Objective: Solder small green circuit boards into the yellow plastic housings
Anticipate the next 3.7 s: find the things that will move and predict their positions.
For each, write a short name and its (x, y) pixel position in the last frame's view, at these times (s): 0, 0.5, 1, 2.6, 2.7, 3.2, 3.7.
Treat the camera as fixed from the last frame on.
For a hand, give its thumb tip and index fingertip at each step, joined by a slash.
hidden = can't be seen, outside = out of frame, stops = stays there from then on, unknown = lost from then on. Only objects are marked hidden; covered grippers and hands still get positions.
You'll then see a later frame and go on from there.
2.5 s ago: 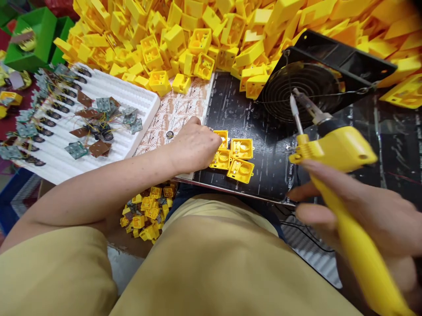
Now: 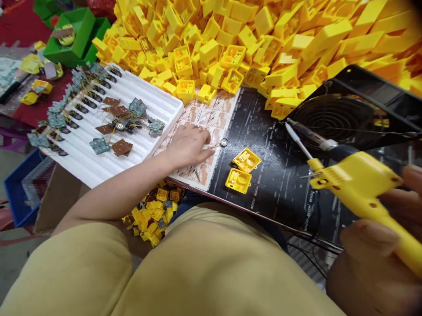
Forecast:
yellow soldering gun: hidden hidden hidden (314, 186) (319, 176) (270, 137) (301, 194)
left hand: (211, 149)/(204, 145) (213, 147)/(214, 149) (230, 154)/(230, 155) (230, 156)/(229, 157) (231, 156)/(229, 156) (232, 153)/(234, 153) (236, 151)/(233, 152)

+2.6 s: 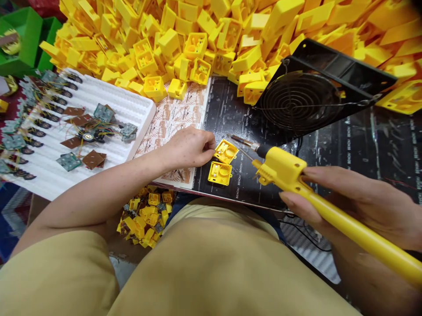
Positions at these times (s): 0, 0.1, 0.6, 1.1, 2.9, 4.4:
yellow soldering gun: (284, 169) (285, 159) (241, 126) (274, 178) hidden (227, 153)
yellow plastic housing: (220, 173) (220, 173) (220, 173) (220, 173) (220, 173) (206, 176)
small wired circuit board: hidden hidden (218, 150) (217, 147) (200, 149) (200, 149)
small wired circuit board: hidden hidden hidden hidden (91, 65) (139, 132)
left hand: (209, 150)/(209, 151) (210, 151)/(209, 150) (211, 147)/(214, 147) (214, 145)/(213, 146) (90, 73)/(109, 85) (154, 163)/(158, 157)
right hand: (282, 196)/(293, 173) (269, 197)/(288, 157) (224, 163)/(223, 149) (280, 195)/(292, 176) unknown

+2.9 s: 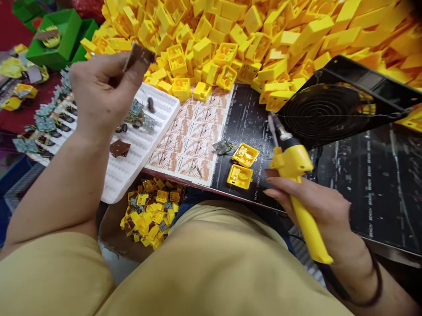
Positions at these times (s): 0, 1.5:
yellow plastic housing: (239, 176) (227, 174)
small wired circuit board: (140, 58) (164, 126)
left hand: (149, 62)/(152, 78) (174, 157)/(177, 152)

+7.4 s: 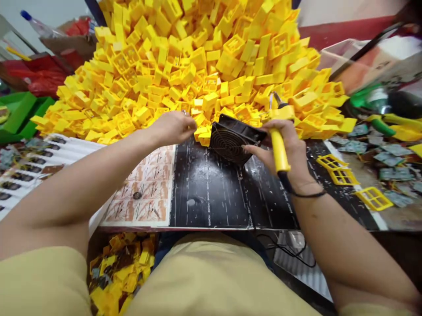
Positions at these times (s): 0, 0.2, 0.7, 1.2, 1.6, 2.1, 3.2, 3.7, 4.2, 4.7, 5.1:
yellow soldering gun: (282, 117) (351, 155) (371, 165) (267, 120) (196, 165) (202, 180) (196, 181) (210, 182) (199, 182) (197, 184) (174, 183)
black fume fan: (234, 140) (276, 170) (286, 173) (224, 145) (213, 151) stops
yellow plastic housing: hidden hidden hidden hidden (160, 197) (186, 205) hidden (210, 207) (203, 207) (201, 208) (209, 204)
yellow plastic housing: hidden hidden hidden hidden (147, 195) (167, 200) (192, 201) (199, 201) (194, 202) stops
yellow plastic housing: hidden hidden hidden (135, 176) (135, 176) (135, 176) (138, 173) (174, 204) (178, 201) (181, 202) (181, 202)
small wired circuit board: hidden hidden hidden (118, 179) (118, 179) (118, 179) (118, 179) (118, 179) (118, 179) (128, 189) (137, 200)
left hand: (193, 131)/(196, 134) (250, 129)/(257, 121) (229, 148)/(225, 144) (178, 191)/(183, 192) (150, 200)/(151, 180) (164, 214)/(163, 192) (141, 181)/(141, 167) (167, 190)/(165, 190) (161, 199)/(167, 186) (129, 179)/(132, 181) (143, 192)/(146, 191)
right hand: (247, 149)/(266, 131) (291, 185)/(320, 163) (305, 192)/(336, 167) (234, 153)/(250, 135) (182, 209)/(179, 187) (191, 216)/(193, 196) (188, 212)/(183, 199) (201, 215)/(197, 198) (197, 215)/(188, 200) (190, 215)/(183, 204) (167, 215)/(164, 201)

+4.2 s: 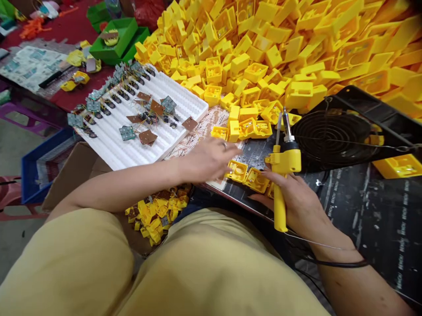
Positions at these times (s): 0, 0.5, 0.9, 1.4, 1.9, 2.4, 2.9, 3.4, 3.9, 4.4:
yellow soldering gun: (286, 162) (294, 161) (255, 149) (273, 173) (299, 209) (278, 204) (279, 204) (290, 206) (297, 205) (303, 203)
yellow plastic housing: (272, 190) (275, 189) (289, 191) (286, 188) (286, 188) (286, 188) (286, 188) (286, 188) (286, 188) hidden
small wired circuit board: (190, 124) (198, 136) (208, 150) hidden hidden hidden hidden hidden hidden hidden
left hand: (225, 161)/(234, 151) (197, 128)/(198, 131) (214, 144)/(215, 146) (224, 164)/(228, 166) (222, 171)/(223, 174) (221, 171)/(223, 174) (223, 172)/(224, 175) stops
right hand: (258, 193)/(263, 174) (256, 190)/(265, 175) (230, 178)/(234, 162) unknown

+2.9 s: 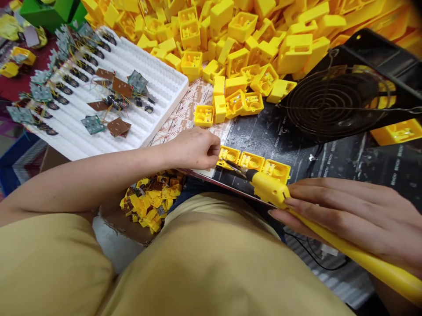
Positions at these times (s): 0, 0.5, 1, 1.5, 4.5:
yellow soldering gun: (270, 190) (282, 191) (289, 188) (296, 185) (290, 183)
left hand: (211, 158)/(211, 161) (212, 158)/(212, 160) (212, 158)/(212, 160) (212, 159)/(212, 161) (216, 149)/(216, 151)
right hand: (272, 213)/(283, 207) (294, 221)/(310, 207) unknown

